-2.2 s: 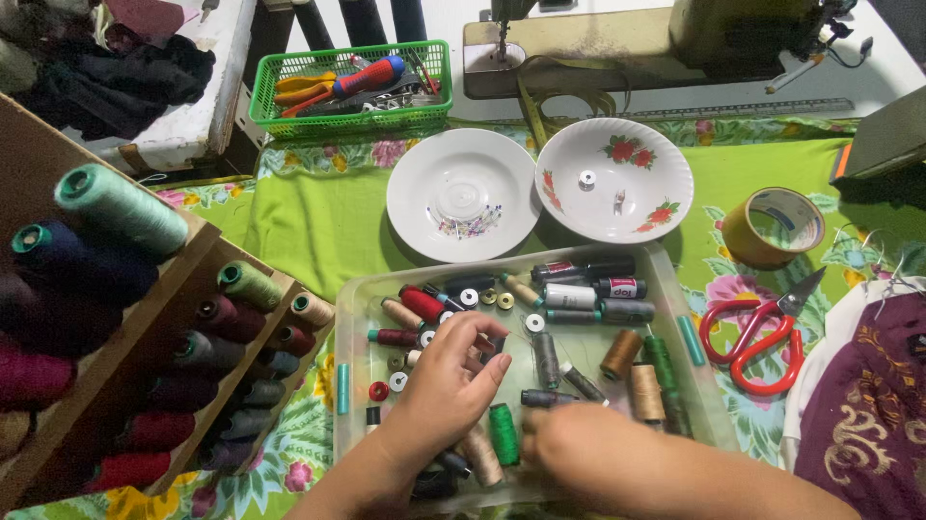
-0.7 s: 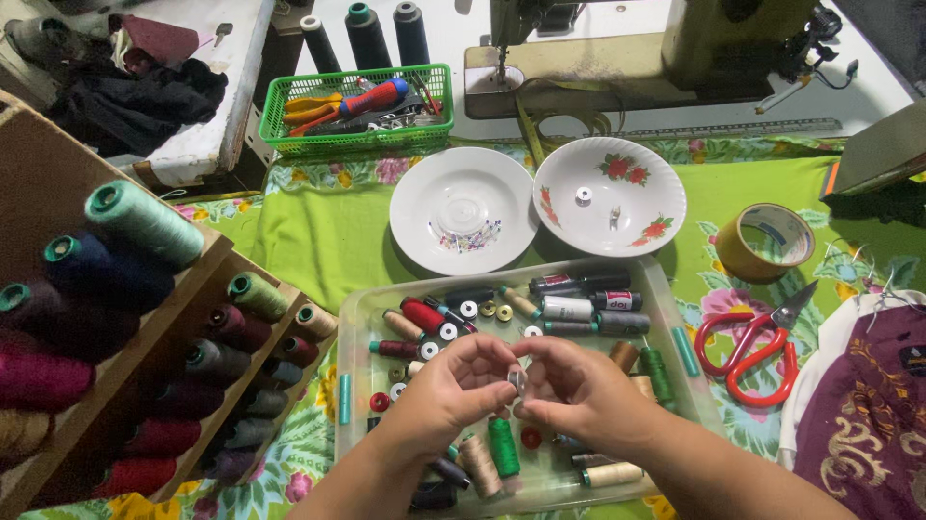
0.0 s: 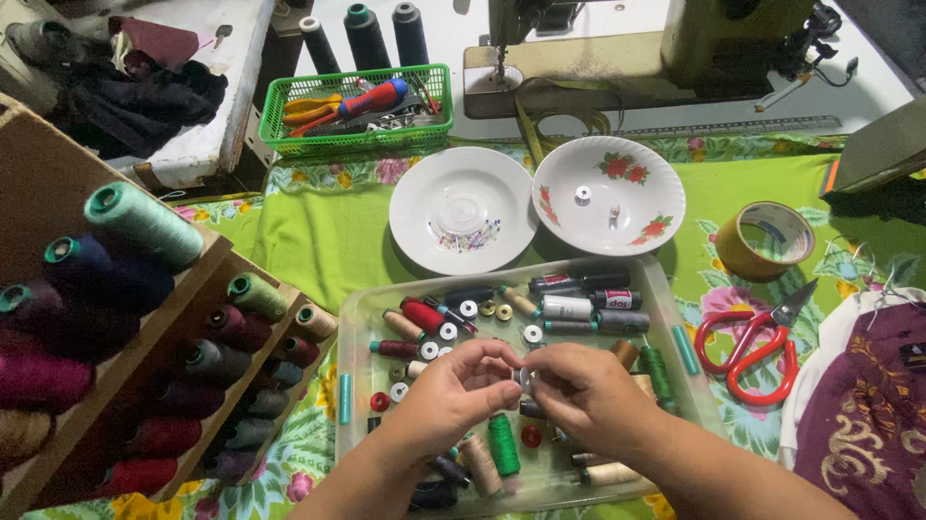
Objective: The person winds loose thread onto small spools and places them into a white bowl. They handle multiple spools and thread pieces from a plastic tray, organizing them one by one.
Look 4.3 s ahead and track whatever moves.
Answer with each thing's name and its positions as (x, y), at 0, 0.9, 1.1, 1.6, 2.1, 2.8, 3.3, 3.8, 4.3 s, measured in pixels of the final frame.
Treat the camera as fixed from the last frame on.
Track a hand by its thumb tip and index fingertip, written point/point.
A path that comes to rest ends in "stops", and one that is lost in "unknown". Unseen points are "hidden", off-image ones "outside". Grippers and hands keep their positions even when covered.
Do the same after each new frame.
small metal bobbin with dark thread: (521, 380) (503, 378) (496, 372) (470, 355) (488, 350) (492, 360) (489, 368) (477, 362) (485, 355)
left hand: (514, 389)/(519, 365) (502, 382)/(506, 366) (509, 386)/(510, 367) (485, 365)/(483, 340) (488, 362)/(496, 340) (502, 376)/(510, 354) (504, 379)/(512, 367) (484, 382)/(505, 353) (489, 371)/(504, 342)
right hand: (535, 389)/(525, 367) (535, 383)/(536, 376) (542, 376)/(543, 369) (657, 319)/(649, 312) (524, 391)/(521, 350) (581, 344)/(567, 349) (533, 376)/(527, 381) (625, 323)/(607, 325) (546, 361)/(548, 341)

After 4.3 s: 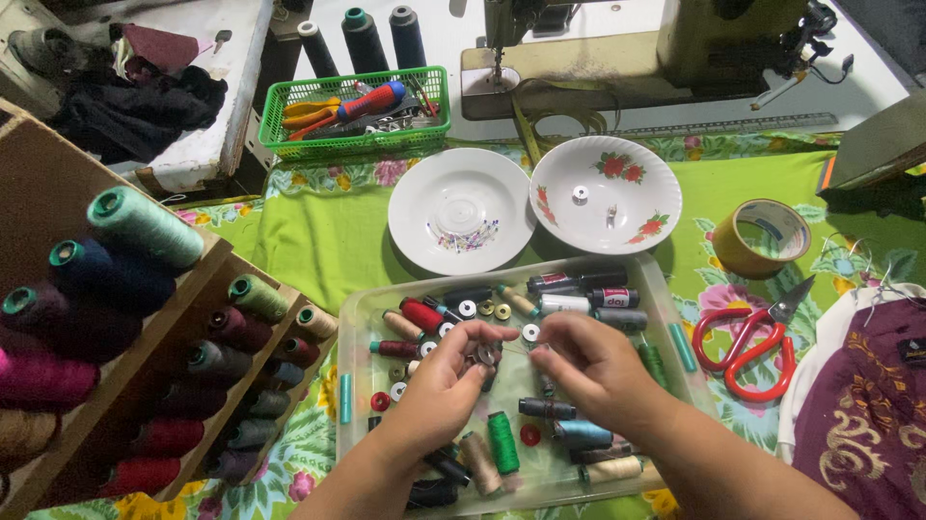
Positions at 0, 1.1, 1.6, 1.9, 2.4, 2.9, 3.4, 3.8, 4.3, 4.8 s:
small metal bobbin with dark thread: (483, 352) (491, 368) (462, 346) (485, 352) (511, 385) (520, 379) (510, 374) (504, 366) stops
left hand: (487, 368)/(502, 339) (505, 381)/(511, 368) (467, 361)/(477, 320) (485, 361)/(482, 320) (507, 384)/(510, 341) (520, 405)/(509, 379) (508, 392)/(513, 362) (502, 382)/(500, 354) (501, 381)/(494, 353) (502, 379)/(493, 351)
right hand: (544, 358)/(546, 338) (549, 358)/(542, 354) (665, 329)/(630, 343) (536, 373)/(536, 346) (516, 405)/(511, 371) (528, 387)/(528, 386) (539, 369)/(533, 370) (571, 367)/(566, 375) (594, 338)/(591, 348) (534, 370)/(536, 348)

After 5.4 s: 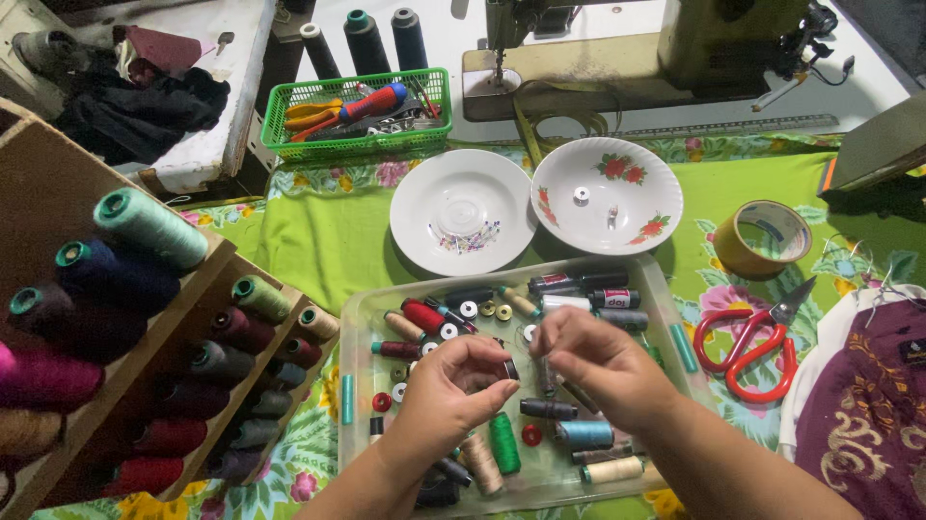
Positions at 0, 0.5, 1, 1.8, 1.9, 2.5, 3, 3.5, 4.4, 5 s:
small metal bobbin with dark thread: (511, 370) (507, 365) (511, 372) (501, 363) (502, 364) (506, 364) (509, 369) (524, 389) (527, 390) (531, 392)
left hand: (510, 387)/(502, 360) (506, 380)/(499, 355) (512, 390)/(506, 364) (506, 378)/(496, 350) (506, 377)/(496, 352) (508, 381)/(497, 349) (507, 383)/(501, 353) (521, 407)/(524, 379) stops
right hand: (557, 362)/(562, 366) (531, 388)/(526, 335) (537, 387)/(539, 385) (553, 344)/(561, 344) (544, 355)/(555, 353) (532, 390)/(523, 354) (528, 385)/(527, 382) (541, 372)/(540, 366) (546, 374)/(541, 361) (549, 384)/(543, 365)

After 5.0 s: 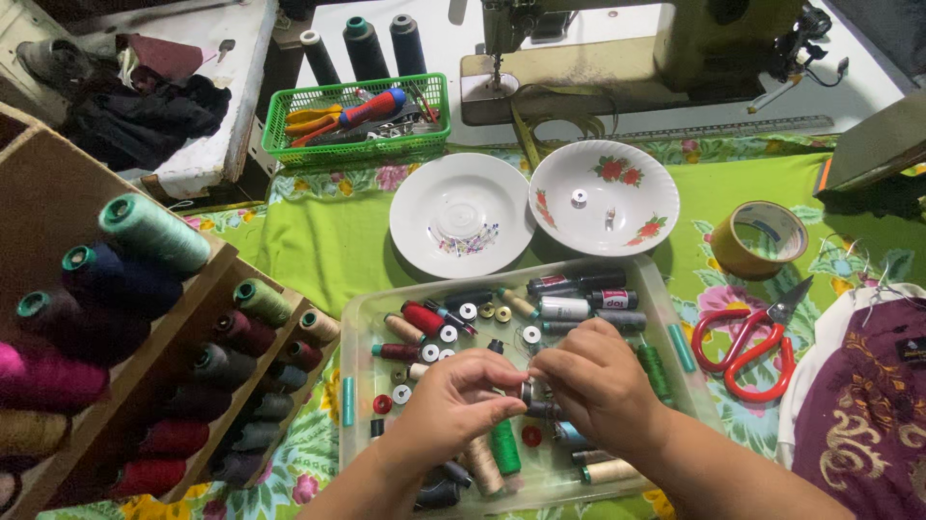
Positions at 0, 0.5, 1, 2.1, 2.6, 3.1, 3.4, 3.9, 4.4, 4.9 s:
small metal bobbin with dark thread: (527, 391) (524, 385) (510, 375) (504, 411) (518, 413) (510, 396) (511, 408) (518, 411) (512, 400) (503, 400)
left hand: (513, 407)/(521, 382) (514, 401)/(521, 379) (505, 387)/(506, 362) (491, 426)/(499, 400) (506, 428)/(511, 404) (499, 409)/(502, 388) (500, 422)/(507, 400) (504, 429)/(513, 405) (496, 416)/(502, 393) (493, 415)/(495, 388)
right hand: (544, 383)/(537, 364) (543, 396)/(536, 377) (529, 430)/(514, 409) (534, 410)/(519, 390) (535, 421)/(524, 397) (535, 445)/(519, 423) (534, 414)/(526, 390) (536, 423)/(531, 401) (539, 450)/(515, 425) (535, 436)/(517, 407)

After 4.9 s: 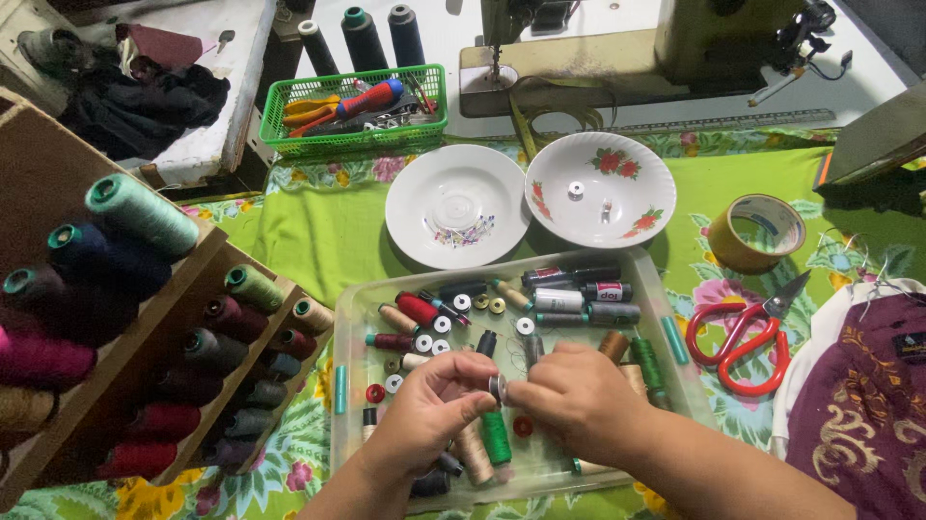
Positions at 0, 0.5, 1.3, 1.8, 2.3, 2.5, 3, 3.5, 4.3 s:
small metal bobbin with dark thread: (498, 387) (507, 397) (499, 390) (509, 402) (509, 395) (500, 393) (509, 403) (508, 397) (500, 395)
left hand: (487, 402)/(490, 375) (493, 412)/(504, 389) (486, 406)/(493, 379) (495, 416)/(504, 394) (495, 408)/(504, 388) (486, 407)/(494, 383) (496, 416)/(507, 393) (494, 411)/(505, 391) (487, 410)/(494, 386)
right hand: (529, 423)/(511, 394) (536, 398)/(523, 371) (532, 400)/(516, 375) (533, 401)/(523, 375) (532, 412)/(516, 384) (533, 399)/(517, 374) (532, 405)/(521, 376) (531, 417)/(517, 388) (535, 407)/(515, 378)

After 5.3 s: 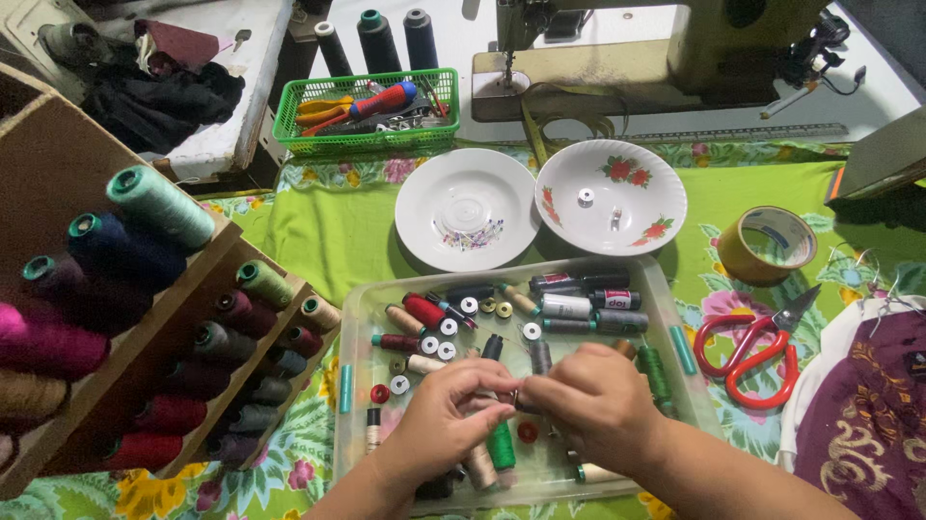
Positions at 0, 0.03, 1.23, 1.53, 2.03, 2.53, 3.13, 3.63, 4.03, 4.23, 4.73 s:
small metal bobbin with dark thread: (517, 397) (517, 400) (519, 402) (505, 382) (505, 392) (513, 403) (511, 398) (517, 400) (506, 384) (517, 401) (514, 388)
left hand: (502, 411)/(511, 390) (502, 413)/(512, 393) (503, 416)/(515, 393) (498, 394)/(501, 369) (492, 407)/(499, 381) (502, 417)/(511, 394) (499, 410)/(509, 387) (503, 414)/(514, 391) (498, 399)/(502, 376) (503, 418)/(515, 397) (502, 406)/(506, 384)
right hand: (539, 416)/(524, 389) (540, 410)/(528, 383) (539, 406)/(531, 379) (532, 426)/(513, 400) (540, 406)/(522, 382) (543, 406)/(530, 380) (538, 412)/(525, 385) (541, 413)/(530, 384) (526, 438)/(513, 411) (534, 415)/(527, 390) (530, 431)/(518, 408)

